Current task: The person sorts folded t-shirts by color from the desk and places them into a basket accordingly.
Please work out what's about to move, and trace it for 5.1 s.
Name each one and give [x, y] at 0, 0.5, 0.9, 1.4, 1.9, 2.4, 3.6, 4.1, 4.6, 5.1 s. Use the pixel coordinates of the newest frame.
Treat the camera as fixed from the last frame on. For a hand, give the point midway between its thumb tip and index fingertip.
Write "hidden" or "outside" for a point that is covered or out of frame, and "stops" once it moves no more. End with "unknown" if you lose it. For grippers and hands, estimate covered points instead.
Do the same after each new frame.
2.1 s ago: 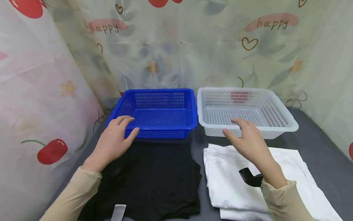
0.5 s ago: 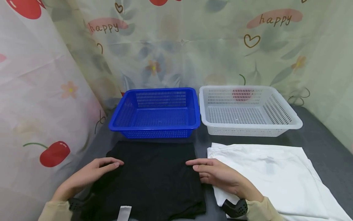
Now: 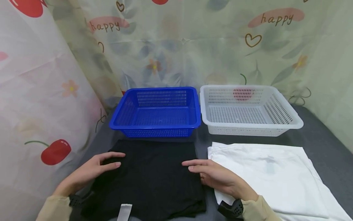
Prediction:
left hand: [126, 157] [125, 158] [123, 157] [122, 155] [119, 150] [124, 156] [128, 147] [124, 142] [120, 148] [120, 157]
right hand: [185, 165] [175, 166] [190, 160] [186, 166] [179, 166] [181, 166] [185, 156] [182, 152] [180, 153] [180, 159]

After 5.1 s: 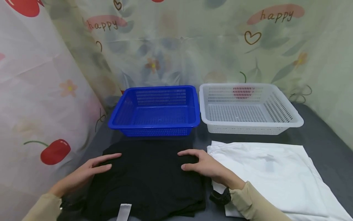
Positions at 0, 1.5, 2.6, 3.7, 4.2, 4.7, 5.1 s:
black folded t-shirt with white tag: [148, 177] [151, 140] [157, 105] [154, 111] stops
left hand: [119, 156] [112, 123] [134, 97] [129, 112] [132, 145] [125, 148] [125, 152]
right hand: [179, 158] [191, 120] [187, 96] [182, 110] [196, 147] [197, 152] [189, 158]

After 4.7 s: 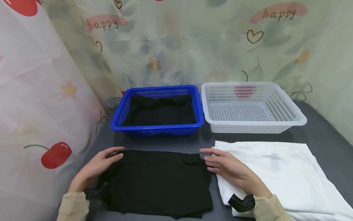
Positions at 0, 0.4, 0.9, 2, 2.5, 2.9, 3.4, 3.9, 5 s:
plain black folded t-shirt: [158, 182] [158, 182] [156, 184] [160, 180] [162, 177] [161, 175] [158, 143] [151, 115] [158, 112]
left hand: [127, 149] [127, 154] [130, 160] [133, 159] [134, 159] [132, 157] [125, 134] [125, 108] unknown
right hand: [201, 152] [194, 158] [191, 163] [196, 161] [201, 160] [203, 157] [202, 129] [195, 100] [186, 95]

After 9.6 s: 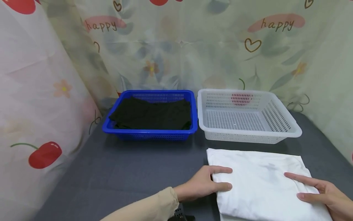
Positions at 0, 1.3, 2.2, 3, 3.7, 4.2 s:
white folded t-shirt with neck label: [268, 187] [259, 166] [251, 109] [240, 119] stops
left hand: [230, 176] [217, 158] [217, 105] [217, 111] [223, 154] [214, 166]
right hand: [286, 180] [285, 156] [271, 107] [258, 109] [288, 145] [308, 169]

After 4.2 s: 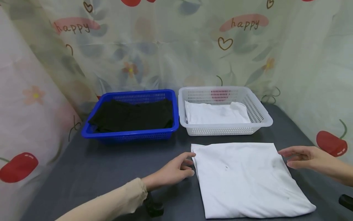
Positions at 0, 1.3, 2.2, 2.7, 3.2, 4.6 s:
white folded t-shirt with small marks: [245, 178] [245, 178] [237, 173] [228, 162] [226, 139] [226, 101]
left hand: [195, 160] [209, 165] [199, 157] [191, 147] [186, 127] [191, 92]
right hand: [278, 155] [267, 162] [259, 159] [257, 149] [256, 125] [247, 91]

